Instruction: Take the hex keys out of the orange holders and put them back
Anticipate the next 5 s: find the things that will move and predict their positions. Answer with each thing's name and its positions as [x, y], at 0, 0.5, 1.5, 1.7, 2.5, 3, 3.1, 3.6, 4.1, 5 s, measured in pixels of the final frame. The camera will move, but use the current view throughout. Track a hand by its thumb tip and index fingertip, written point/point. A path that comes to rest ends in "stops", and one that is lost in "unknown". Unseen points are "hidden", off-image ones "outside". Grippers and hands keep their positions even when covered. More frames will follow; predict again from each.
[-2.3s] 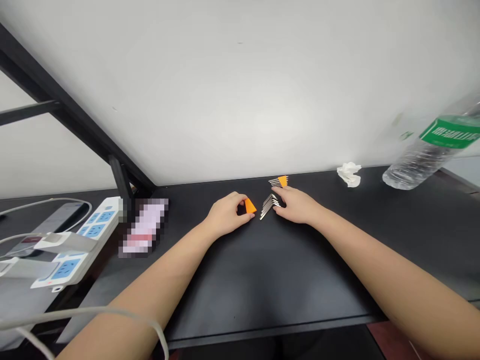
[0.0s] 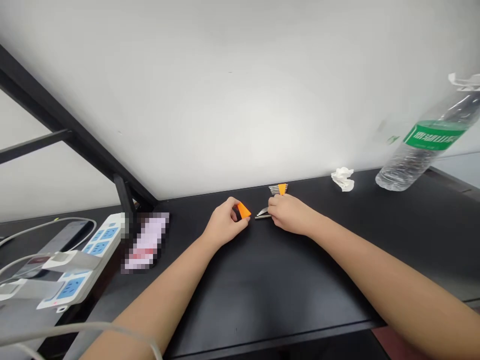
orange hex key holder: [244, 211] [245, 211] [245, 211] [245, 211] [251, 214] [247, 211] [247, 212] [248, 215] [255, 218] [249, 213]
largest silver hex key: [264, 216] [261, 215] [261, 213] [262, 213] [254, 227] [254, 221] [254, 222] [254, 226] [263, 230] hidden
left hand: [247, 219]/[241, 209] [248, 219]/[243, 208] [248, 219]/[243, 205] [248, 220]/[244, 207] [250, 226]/[253, 206] [247, 220]/[250, 203] [247, 219]/[250, 203] [247, 222]/[252, 206] [254, 224]/[258, 214] [250, 222]/[252, 205]
right hand: [275, 215]/[276, 219] [273, 215]/[273, 220] [276, 216]/[273, 218] [277, 216]/[274, 218] [272, 216]/[276, 218] [275, 220]/[275, 221] [274, 221]/[273, 221] [275, 221]/[273, 220] [252, 216]/[264, 219] [278, 212]/[273, 213]

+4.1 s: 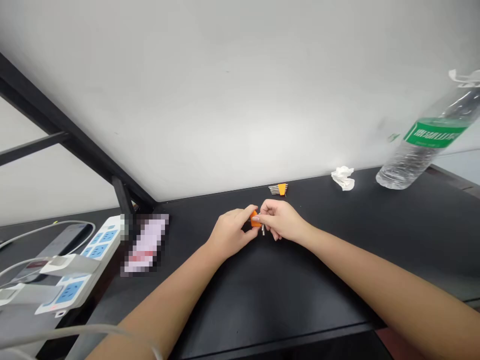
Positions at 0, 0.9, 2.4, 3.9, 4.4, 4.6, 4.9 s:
orange hex key holder: [255, 219] [249, 215] [250, 217] [248, 214] [248, 214] [246, 214] [252, 216]
medium silver hex key: hidden hidden hidden [267, 220] [259, 209] [258, 209] [257, 216]
left hand: [254, 225]/[258, 215] [250, 223]/[252, 206] [250, 224]/[255, 209] [248, 223]/[252, 206] [248, 223]/[253, 208] [248, 222]/[252, 206] [255, 224]/[257, 211]
right hand: [252, 217]/[264, 220] [278, 213]/[274, 213] [257, 213]/[268, 221] [279, 220]/[277, 216] [266, 212]/[264, 208] [267, 211]/[264, 208] [255, 214]/[257, 215]

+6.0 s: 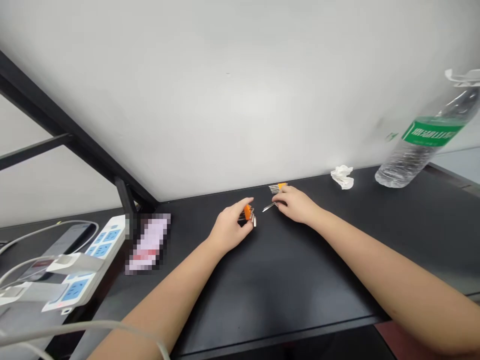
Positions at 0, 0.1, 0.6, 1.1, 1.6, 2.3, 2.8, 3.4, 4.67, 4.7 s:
orange hex key holder: [247, 212] [249, 214] [249, 212] [251, 213] [252, 215] [250, 213] [250, 213] [255, 219] [253, 213] [252, 213]
thin silver hex key: hidden hidden [266, 206] [266, 206] [266, 206] [266, 206] [266, 206] hidden [278, 218] [276, 218]
left hand: [250, 219]/[254, 200] [249, 218]/[259, 201] [249, 219]/[259, 210] [249, 220]/[253, 204] [250, 221]/[258, 208] [251, 220]/[254, 205] [251, 221]/[255, 205] [257, 226]/[261, 211] [251, 224]/[255, 201] [250, 224]/[256, 202]
right hand: [279, 203]/[273, 204] [278, 206]/[273, 207] [283, 217]/[283, 216] [268, 218]/[268, 217] [261, 211]/[266, 215] [283, 207]/[275, 205] [270, 205]/[265, 202] [262, 219]/[265, 226] [285, 221]/[285, 222] [283, 222]/[284, 222]

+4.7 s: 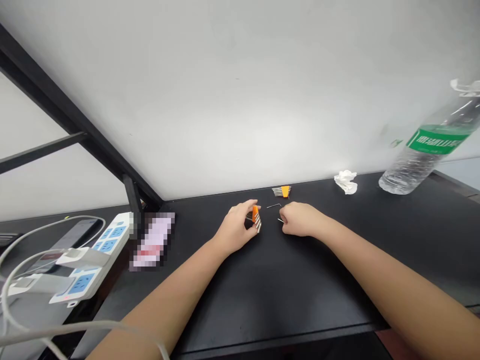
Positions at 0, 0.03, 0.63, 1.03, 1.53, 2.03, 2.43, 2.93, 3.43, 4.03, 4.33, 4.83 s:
orange hex key holder: [256, 214] [255, 214] [256, 218] [258, 225] [257, 221] [257, 222] [257, 222] [258, 221] [254, 220] [255, 216] [257, 217] [259, 220]
thin silver hex key: [281, 220] [278, 220] [264, 214] [261, 217] [262, 214] [263, 215] [262, 216] [263, 215] hidden hidden hidden hidden
smallest silver hex key: [273, 205] [273, 205] hidden hidden hidden hidden hidden hidden [271, 208] [276, 213] [264, 214] [266, 212]
left hand: [253, 226]/[259, 202] [253, 225]/[259, 204] [254, 225]/[262, 208] [259, 231]/[266, 218] [256, 226]/[265, 214] [255, 227]/[266, 215] [257, 226]/[265, 211] [255, 225]/[266, 212] [253, 226]/[263, 206] [254, 225]/[260, 201] [255, 226]/[262, 204] [258, 227]/[268, 208]
right hand: [287, 224]/[287, 224] [286, 225]/[286, 225] [271, 217]/[270, 220] [260, 218]/[263, 217] [259, 214]/[263, 210] [263, 217]/[267, 223] [258, 212]/[270, 223] [259, 215]/[270, 224] [272, 208]/[271, 211] [282, 219]/[283, 220] [273, 222]/[273, 221] [268, 213]/[270, 217]

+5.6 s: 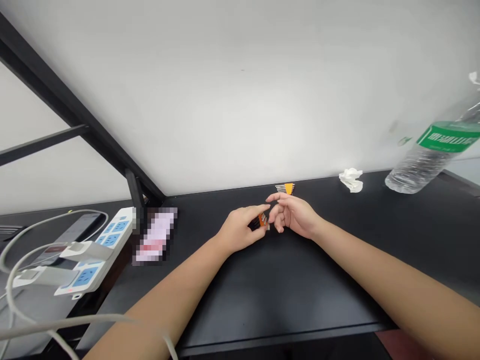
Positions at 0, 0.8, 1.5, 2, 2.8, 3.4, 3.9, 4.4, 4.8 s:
orange hex key holder: [263, 218] [261, 220] [246, 208] [239, 205] stops
orange hex key holder: [289, 188] [286, 190] [273, 204] [272, 207] [263, 220] stops
bunch of larger hex keys: [281, 189] [279, 191] [266, 202] [267, 201] [269, 220] stops
left hand: [263, 226]/[269, 208] [265, 227]/[263, 215] [245, 211]/[248, 196] [241, 205]/[243, 195] [270, 232]/[269, 216] [271, 230]/[268, 213] [271, 229]/[267, 211] [269, 230]/[266, 217] [270, 228]/[268, 216]
right hand: [276, 203]/[269, 202] [286, 200]/[282, 191] [283, 207]/[274, 202] [276, 210]/[269, 208] [268, 218]/[271, 212] [268, 218]/[269, 212] [267, 212]/[270, 218] [264, 217]/[267, 222] [266, 213]/[270, 220]

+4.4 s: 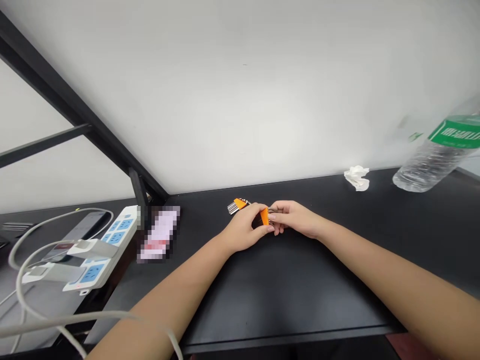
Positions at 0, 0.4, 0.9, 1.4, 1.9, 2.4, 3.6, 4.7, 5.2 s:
orange hex key holder: [265, 216] [266, 215] [264, 215] [264, 214] [261, 212] [260, 210] [265, 217] [257, 209] [267, 216]
bunch of larger hex keys: [271, 218] [271, 218] [270, 217] [271, 215] [268, 211] [267, 209] [272, 217] [280, 218] [281, 223]
bunch of thin hex keys: hidden hidden hidden hidden hidden hidden hidden [262, 202] [273, 208]
left hand: [273, 229]/[270, 216] [274, 227]/[272, 214] [274, 227]/[270, 217] [273, 225]/[272, 210] [272, 222]/[266, 207] [268, 218]/[265, 205] [274, 229]/[269, 216] [267, 218]/[262, 205] [276, 230]/[273, 213]
right hand: [268, 216]/[270, 221] [270, 212]/[273, 218] [270, 210]/[271, 218] [271, 205]/[270, 220] [270, 200]/[275, 212] [270, 207]/[271, 212] [273, 219]/[277, 229] [280, 221]/[297, 227] [271, 210]/[273, 214]

